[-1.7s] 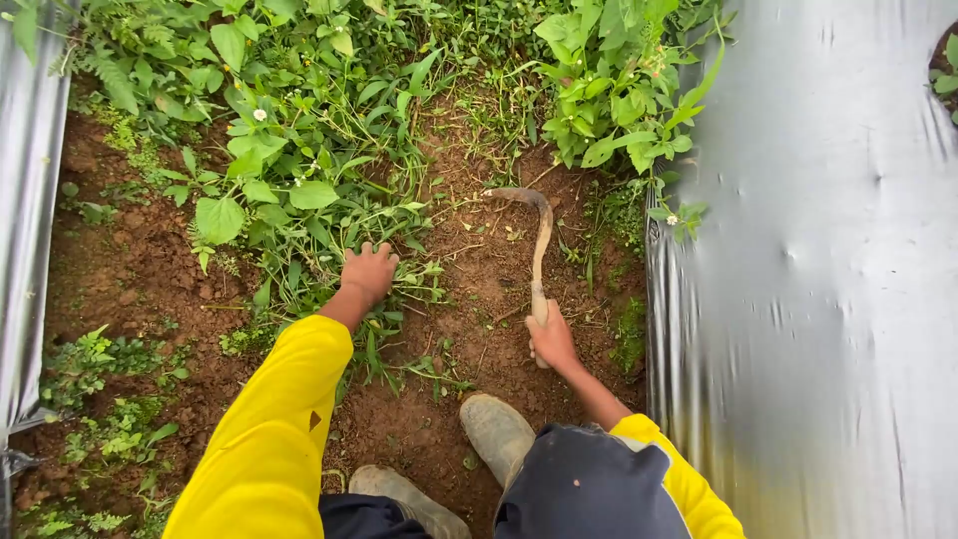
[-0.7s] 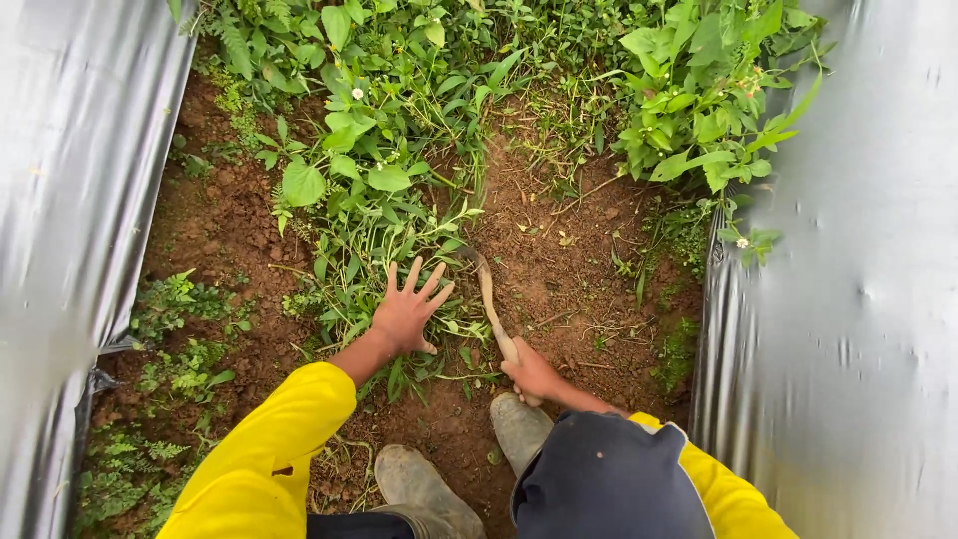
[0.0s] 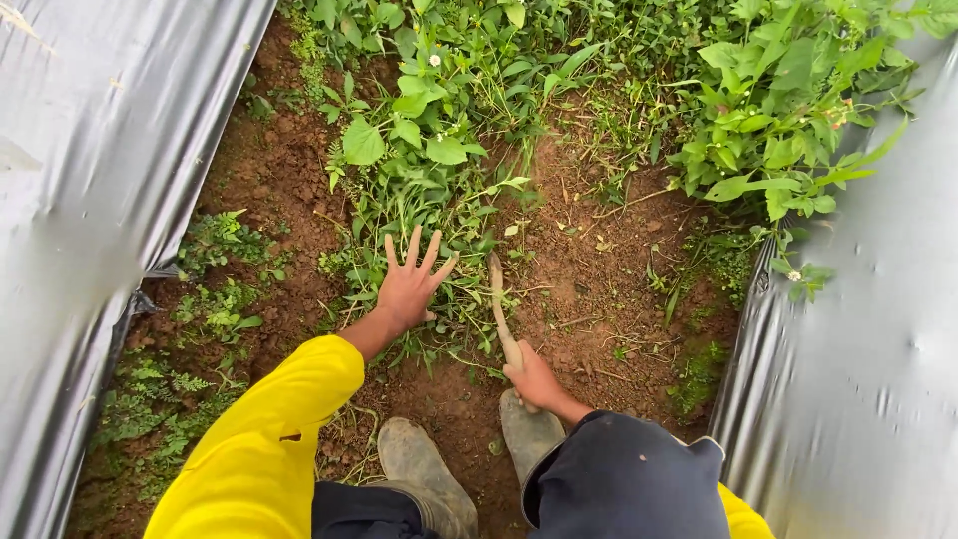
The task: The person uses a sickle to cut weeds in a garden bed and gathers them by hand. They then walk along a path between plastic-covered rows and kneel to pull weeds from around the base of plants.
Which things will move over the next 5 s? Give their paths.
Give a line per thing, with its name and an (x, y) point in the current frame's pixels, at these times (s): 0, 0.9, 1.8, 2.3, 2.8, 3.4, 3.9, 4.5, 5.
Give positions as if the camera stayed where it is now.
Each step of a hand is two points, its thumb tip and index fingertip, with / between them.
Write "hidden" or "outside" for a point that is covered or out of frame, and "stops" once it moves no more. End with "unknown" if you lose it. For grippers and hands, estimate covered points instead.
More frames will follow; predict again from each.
curved sickle with wooden handle: (498, 311) (540, 254) (599, 190) (535, 283) (502, 303) (536, 265) (570, 247) (544, 270) (516, 340)
bunch of green weeds: (424, 262) (444, 260) (459, 261) (460, 266) (457, 265) (462, 267) (465, 274) (467, 282) (462, 298)
left hand: (434, 322)/(454, 258) (436, 312)/(439, 238) (424, 325)/(449, 287) (425, 323)/(449, 287) (426, 324)/(450, 289) (423, 330)/(452, 289) (452, 336)/(464, 272) (449, 317)/(422, 273) (444, 332)/(409, 275)
right hand: (505, 367)/(508, 359) (531, 306)/(536, 299) (559, 257)/(565, 248) (526, 349)/(531, 340) (507, 350)/(511, 335) (527, 324)/(532, 315) (548, 308)/(553, 299) (539, 336)/(543, 323) (523, 376)/(530, 352)

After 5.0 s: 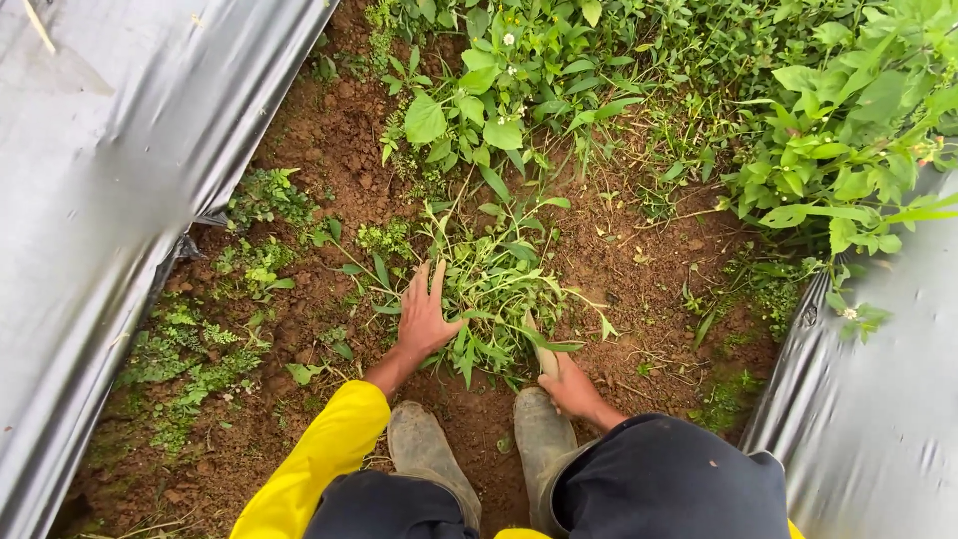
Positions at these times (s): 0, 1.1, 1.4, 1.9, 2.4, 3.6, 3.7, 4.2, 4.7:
curved sickle with wooden handle: (537, 338) (531, 351) (540, 398) (562, 332) (560, 266) (545, 259) (547, 257) (558, 251) (574, 307)
bunch of green weeds: (491, 287) (492, 289) (488, 297) (505, 201) (497, 275) (508, 300) (505, 302) (512, 298) (513, 300)
left hand: (468, 319)/(441, 258) (478, 302)/(452, 256) (477, 289)/(449, 251) (490, 193)/(449, 149) (487, 328)/(460, 279) (453, 314)/(490, 303) (448, 306)/(486, 300) (465, 332)/(472, 269) (477, 361)/(480, 271)
right hand: (541, 375)/(550, 353) (519, 373)/(521, 357) (518, 378)/(524, 379) (531, 311)/(534, 311) (578, 302)/(580, 294) (577, 270)/(570, 263) (573, 297)/(566, 283) (587, 312)/(589, 304) (566, 346)/(569, 340)

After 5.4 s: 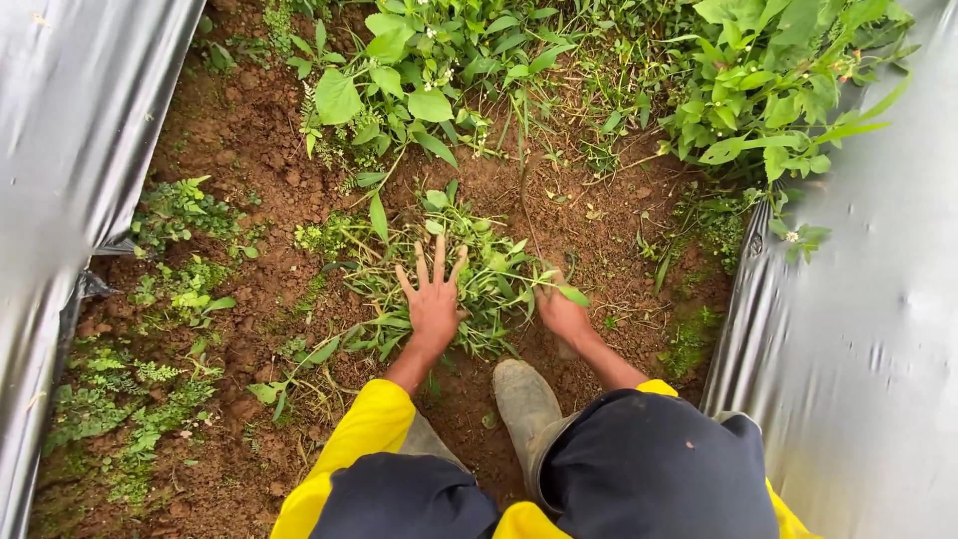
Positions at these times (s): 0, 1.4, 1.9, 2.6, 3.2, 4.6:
curved sickle with wooden handle: (536, 262) (522, 361) (552, 365) (517, 426) hidden hidden
bunch of green weeds: (467, 280) (442, 273) (469, 253) (259, 301) hidden hidden
left hand: (460, 316)/(465, 247) (441, 308)/(416, 258) (471, 302)/(430, 249) (295, 391)/(143, 291) unknown
right hand: (533, 302)/(542, 294) (488, 336)/(493, 333) (512, 337)/(510, 305) (545, 498)/(465, 399) unknown

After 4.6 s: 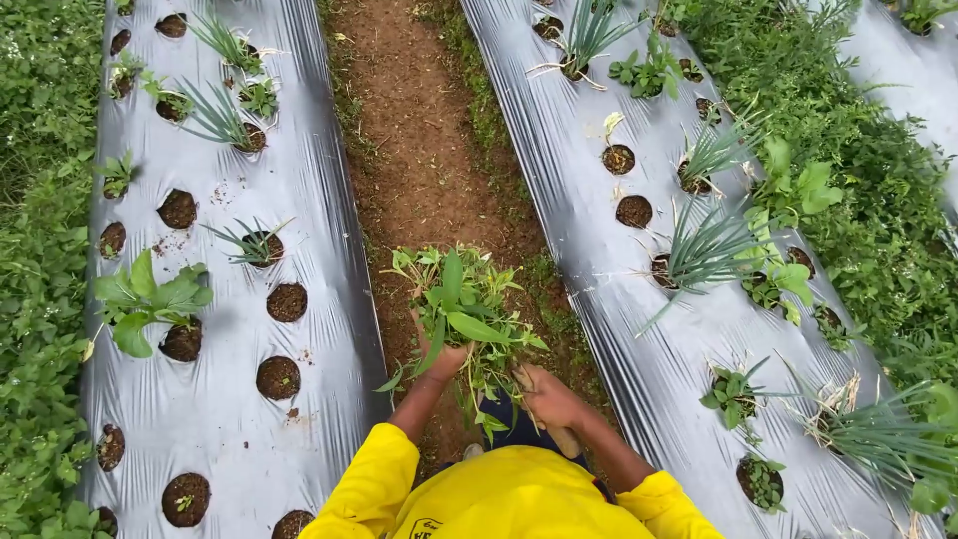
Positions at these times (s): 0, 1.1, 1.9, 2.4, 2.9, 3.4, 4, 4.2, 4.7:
curved sickle with wooden handle: (527, 385) (432, 115) outside outside outside outside outside outside outside
bunch of green weeds: (467, 322) (383, 79) outside outside outside outside outside outside outside
left hand: (476, 327)/(426, 302) (397, 105)/(359, 77) outside outside outside outside outside outside outside
right hand: (524, 397)/(511, 366) (435, 120)/(422, 106) outside outside outside outside outside outside outside

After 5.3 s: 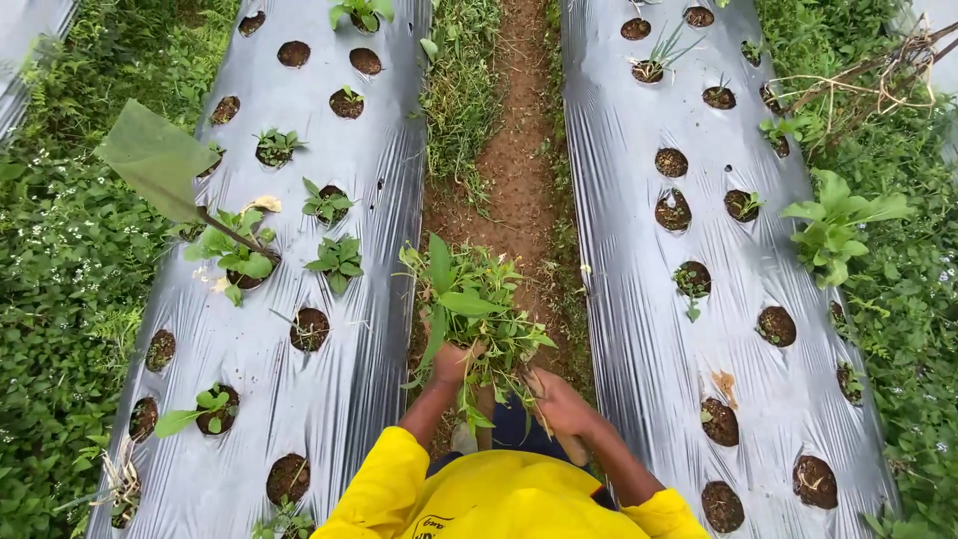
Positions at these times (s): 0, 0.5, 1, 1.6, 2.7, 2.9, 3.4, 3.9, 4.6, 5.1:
curved sickle with wooden handle: (536, 388) (576, 270) (614, 207) (591, 100) (505, 14) (499, 17) outside outside (487, 7) (483, 4)
bunch of green weeds: (473, 314) (515, 209) (555, 163) (543, 74) hidden hidden hidden hidden hidden hidden
left hand: (479, 337)/(467, 345) (517, 237)/(501, 237) (558, 197)/(535, 202) (543, 117)/(517, 111) (428, 145)/(423, 155) (415, 157)/(413, 167) (404, 15)/(402, 14) outside outside outside
right hand: (533, 402)/(523, 365) (578, 276)/(566, 254) (618, 221)/(598, 200) (592, 111)/(583, 104) (523, 29)/(524, 23) (519, 32)/(521, 26) (517, 8)/(519, 7) (517, 7)/(512, 5) (509, 24)/(514, 27) (511, 28)/(514, 31)

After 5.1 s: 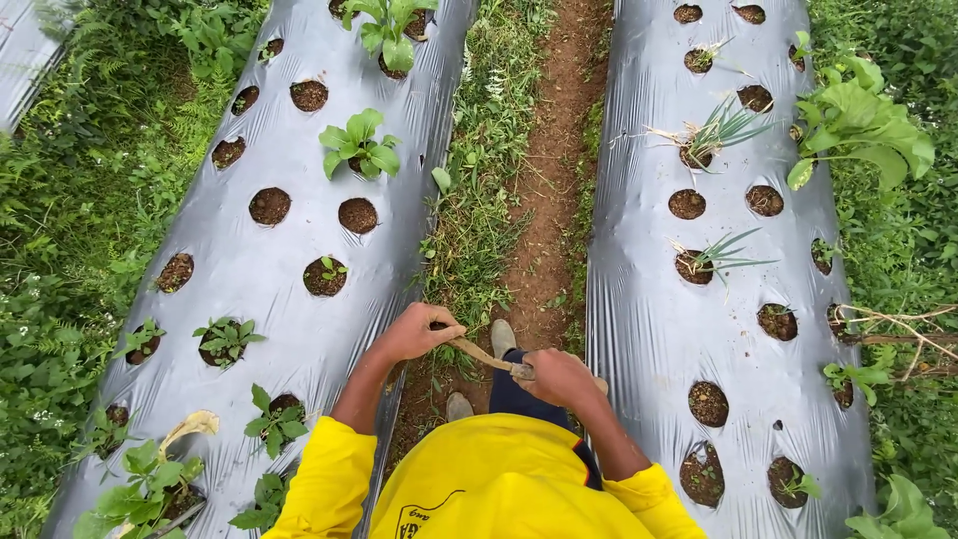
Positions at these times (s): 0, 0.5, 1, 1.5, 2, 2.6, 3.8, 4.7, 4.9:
curved sickle with wooden handle: (482, 356) (477, 366) (479, 369) (484, 358) (493, 344) (505, 329) (509, 336) (497, 346) (497, 345)
left hand: (461, 328)/(463, 335) (453, 333)/(457, 341) (452, 334)/(455, 340) (440, 322)/(443, 324) (436, 312)/(437, 309) (430, 311)/(429, 308) (421, 301)/(432, 308) (456, 331)/(453, 349) (451, 331)/(448, 355)
right hand: (518, 386)/(524, 369) (518, 394)/(521, 376) (516, 399)/(519, 375) (524, 396)/(527, 374) (528, 389)/(533, 368) (538, 378)/(546, 359) (542, 379)/(554, 389) (533, 388)/(541, 395) (535, 386)/(541, 394)

